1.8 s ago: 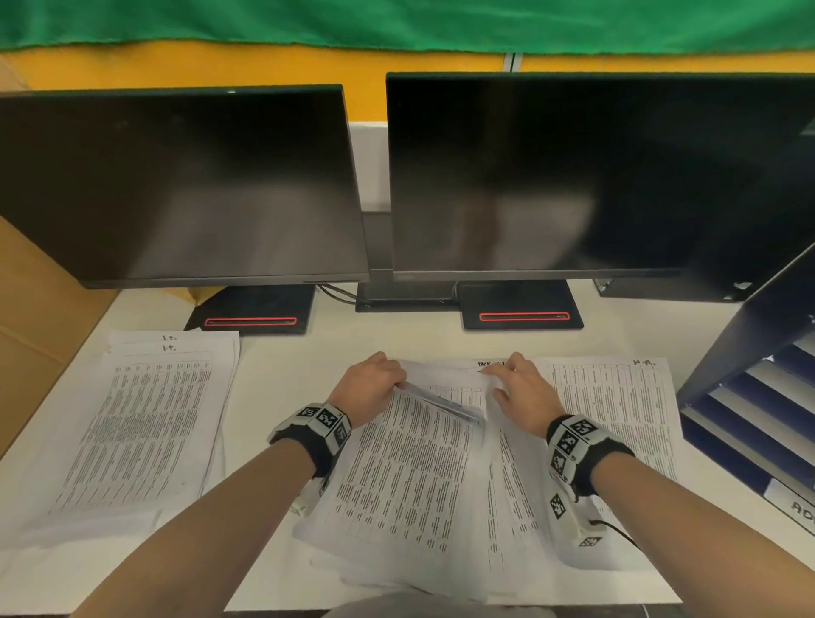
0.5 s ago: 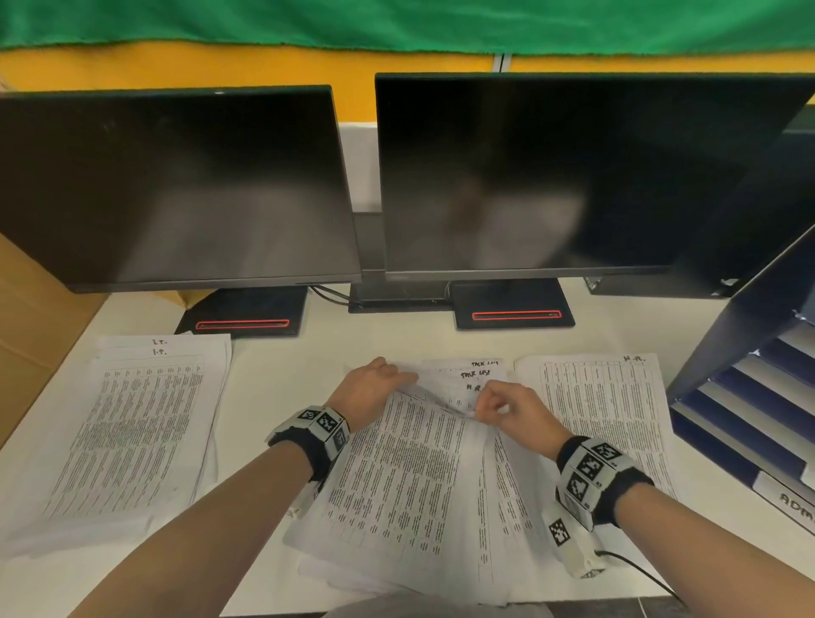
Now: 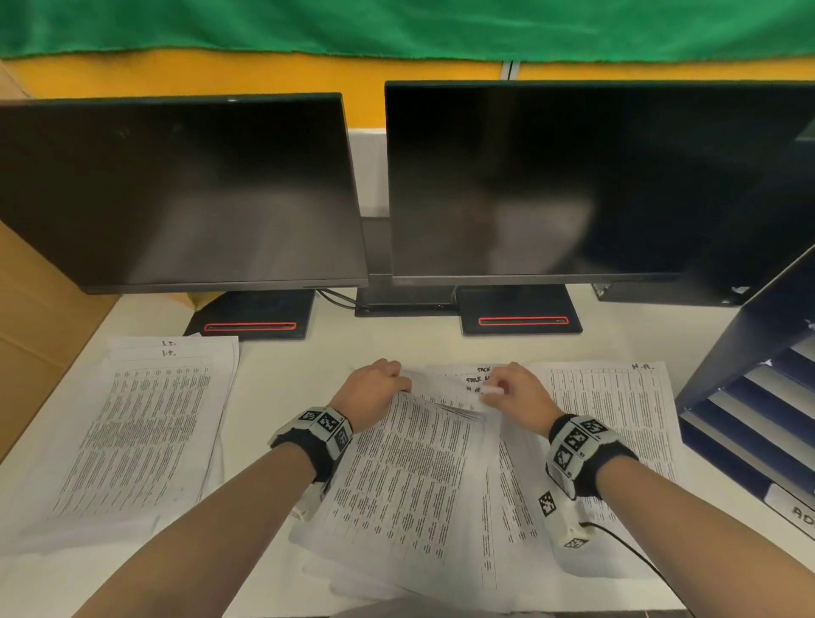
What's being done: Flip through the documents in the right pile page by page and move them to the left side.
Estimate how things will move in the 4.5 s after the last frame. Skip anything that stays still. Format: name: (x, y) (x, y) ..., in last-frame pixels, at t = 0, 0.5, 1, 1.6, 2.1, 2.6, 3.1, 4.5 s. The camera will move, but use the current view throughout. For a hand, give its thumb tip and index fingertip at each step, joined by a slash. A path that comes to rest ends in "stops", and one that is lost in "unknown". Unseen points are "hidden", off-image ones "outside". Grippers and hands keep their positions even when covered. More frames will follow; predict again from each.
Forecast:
printed sheet marked H.R.: (469, 391) (520, 449) (606, 440) stops
left hand: (393, 388)/(410, 385) (392, 385)/(409, 381) (399, 384)/(415, 378) (410, 387)/(413, 385) (417, 392)/(418, 390) (417, 395)/(431, 396) (418, 388)/(435, 373) (411, 390)/(418, 392)
right hand: (481, 396)/(487, 393) (558, 402)/(555, 400) (620, 381)/(626, 326) (485, 390)/(492, 392) (479, 400)/(510, 406) (503, 383)/(491, 376) (491, 391)/(499, 400) (504, 383)/(493, 380)

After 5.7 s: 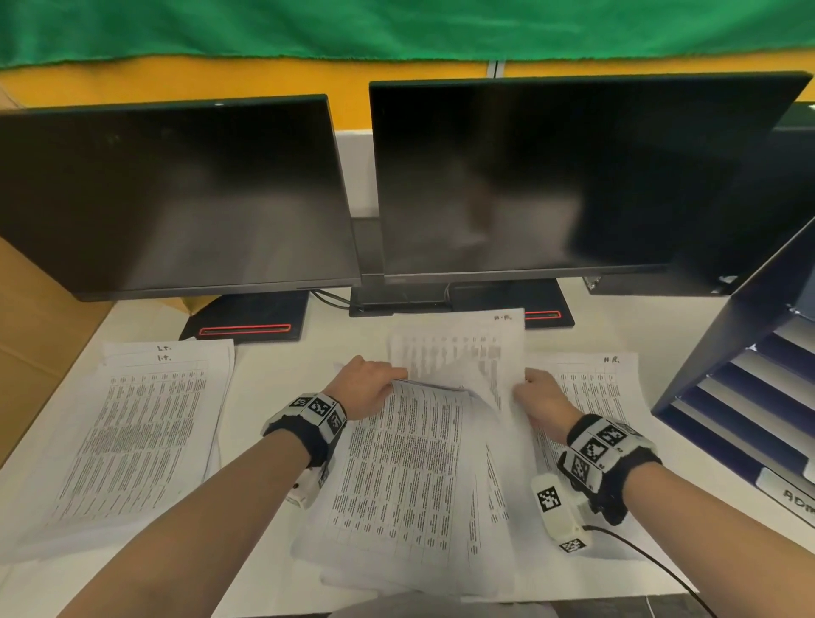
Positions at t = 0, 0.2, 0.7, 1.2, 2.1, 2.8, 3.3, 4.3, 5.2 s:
printed sheet marked H.R.: (469, 370) (514, 369) (592, 431) (579, 457) (579, 457) (579, 457) (579, 457) (579, 457) hidden
printed sheet marked H.R.: hidden hidden hidden hidden hidden hidden (453, 386) (522, 415) (577, 431)
left hand: (390, 383)/(401, 386) (386, 382)/(402, 382) (394, 381)/(408, 377) (399, 384)/(403, 386) (411, 389)/(419, 392) (407, 390)/(425, 370) (408, 394)/(417, 387) (393, 378)/(406, 378) (394, 386)/(404, 382)
right hand: (525, 394)/(512, 393) (574, 378)/(564, 373) (656, 421)/(675, 417) (596, 400)/(616, 362) (468, 384)/(479, 407) (465, 388)/(490, 402) (477, 379)/(476, 375) (563, 369)/(567, 372) (485, 361)/(483, 358)

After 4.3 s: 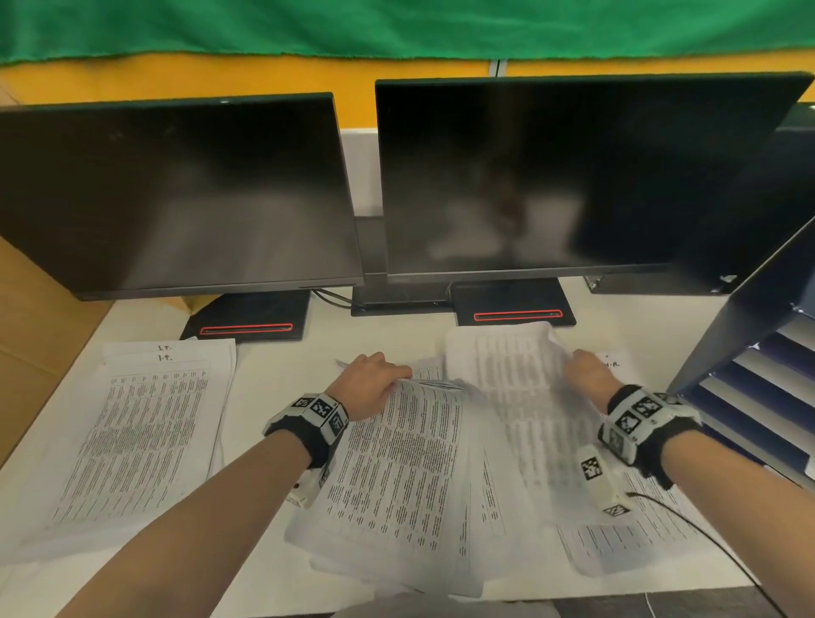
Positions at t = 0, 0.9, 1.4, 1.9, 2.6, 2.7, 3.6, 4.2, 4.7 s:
stack of printed documents: (407, 482) (407, 477) (409, 482) (427, 461) (445, 479) (446, 479) (436, 472) (436, 476) (444, 484)
printed sheet marked H.R.: (528, 414) (588, 429) stops
printed sheet marked Admin: (396, 465) (392, 462) (397, 467) (427, 448) (443, 453) (444, 454) (289, 466) (291, 483) (291, 483)
printed sheet marked Admin: hidden hidden hidden hidden hidden hidden hidden (406, 382) (426, 387)
left hand: (397, 377)/(410, 377) (398, 386)/(407, 382) (397, 389)/(404, 388) (405, 373)/(403, 363) (375, 373)/(374, 369) (375, 371)/(375, 369) (237, 379)/(241, 377) (357, 349)/(365, 349) (393, 378)/(394, 376)
right hand: (566, 368)/(570, 371) (488, 360)/(485, 357) (469, 387)/(478, 401) (467, 397)/(474, 374) (486, 419)/(499, 376) (490, 418)/(501, 375) (473, 392)/(477, 362) (468, 393)/(466, 398) (502, 401)/(491, 404)

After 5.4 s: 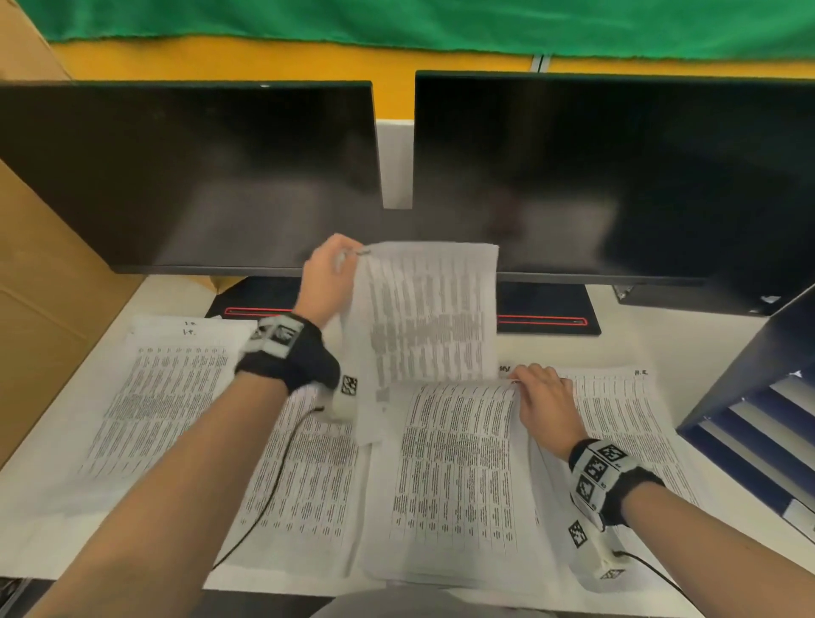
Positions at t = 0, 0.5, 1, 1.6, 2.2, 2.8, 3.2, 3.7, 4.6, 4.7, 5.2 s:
printed sheet marked Admin: (424, 331) (302, 442) (303, 452) (303, 452) (303, 452) (303, 452) (303, 452) (303, 452) hidden hidden hidden
printed sheet marked Admin: hidden hidden hidden (437, 383) (439, 379) (450, 371) (427, 334) (307, 395) (300, 461) stops
left hand: (355, 255)/(364, 255) (255, 355)/(263, 341) (410, 368)/(406, 369) (407, 365)/(413, 371) (407, 364)/(404, 367) (414, 363)/(404, 369) (353, 284)/(357, 286) (231, 347)/(226, 344) (336, 334)/(335, 321) (389, 352)/(390, 340) (426, 378)/(415, 371)
right hand: (525, 391)/(506, 382) (511, 390)/(493, 382) (511, 399)/(497, 394) (504, 404)/(501, 410) (504, 398)/(499, 404) (512, 394)/(492, 386) (513, 390)/(499, 384) (512, 390)/(499, 385) (510, 401)/(483, 383) (507, 395)/(485, 385) (509, 396)/(496, 396)

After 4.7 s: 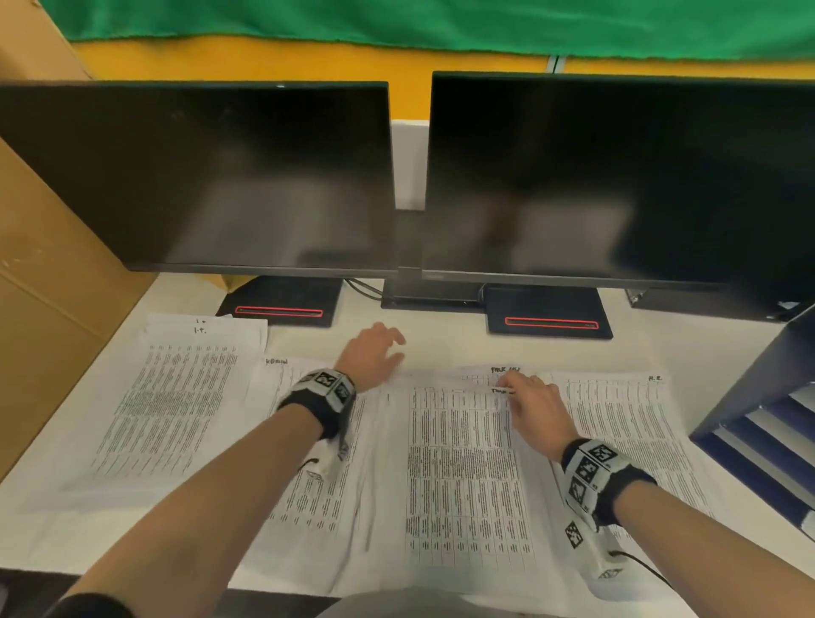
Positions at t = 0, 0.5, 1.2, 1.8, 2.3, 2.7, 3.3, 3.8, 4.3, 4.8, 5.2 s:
printed sheet marked Admin: hidden hidden hidden (456, 390) (468, 374) (475, 353) (316, 424) (312, 460) stops
left hand: (399, 353)/(400, 341) (436, 380)/(425, 372) (450, 388)/(451, 394) (407, 377)/(406, 374) (435, 353)/(429, 353) (426, 313)/(430, 323) (269, 342)/(266, 342) (373, 337)/(370, 325) (431, 377)/(419, 376) (435, 372)/(431, 363) (410, 380)/(413, 375)
right hand: (517, 398)/(495, 388) (519, 399)/(506, 399) (516, 407)/(511, 409) (517, 408)/(511, 411) (522, 400)/(513, 393) (532, 399)/(508, 388) (524, 399)/(506, 391) (513, 399)/(500, 393) (520, 403)/(510, 396) (527, 399)/(509, 392) (525, 412)/(515, 410)

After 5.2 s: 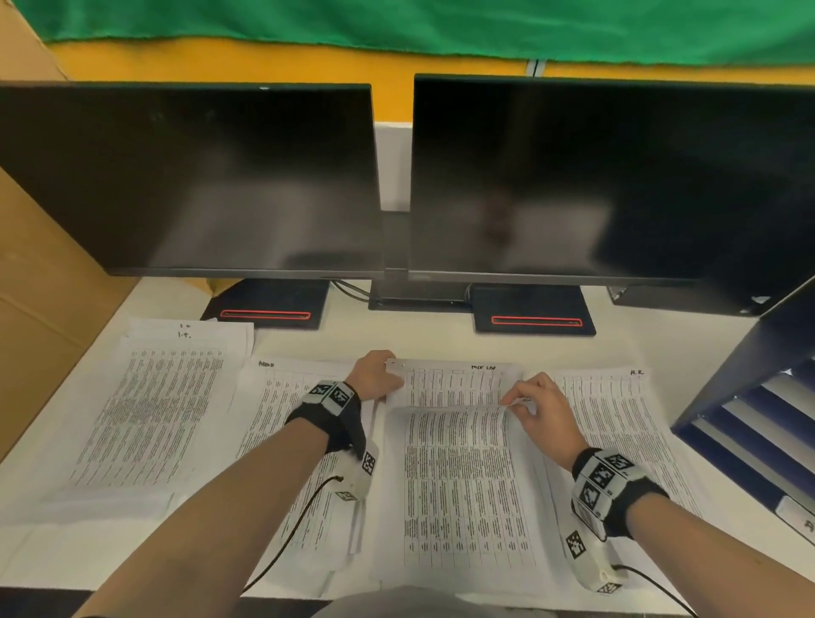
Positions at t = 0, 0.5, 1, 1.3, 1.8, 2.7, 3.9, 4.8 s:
printed sheet marked Admin: hidden hidden hidden (451, 390) (456, 388) (464, 381) (293, 429) (304, 451)
left hand: (399, 380)/(401, 375) (410, 384)/(398, 358) (416, 387)/(415, 389) (405, 349)/(409, 358) (416, 383)/(404, 374) (421, 386)/(416, 381) (228, 361)/(225, 353) (406, 374)/(409, 381)
right hand: (512, 409)/(503, 407) (517, 398)/(524, 376) (510, 398)/(511, 387) (514, 416)/(512, 415) (513, 410)/(513, 410) (523, 407)/(517, 405) (531, 399)/(512, 390) (526, 408)/(519, 403)

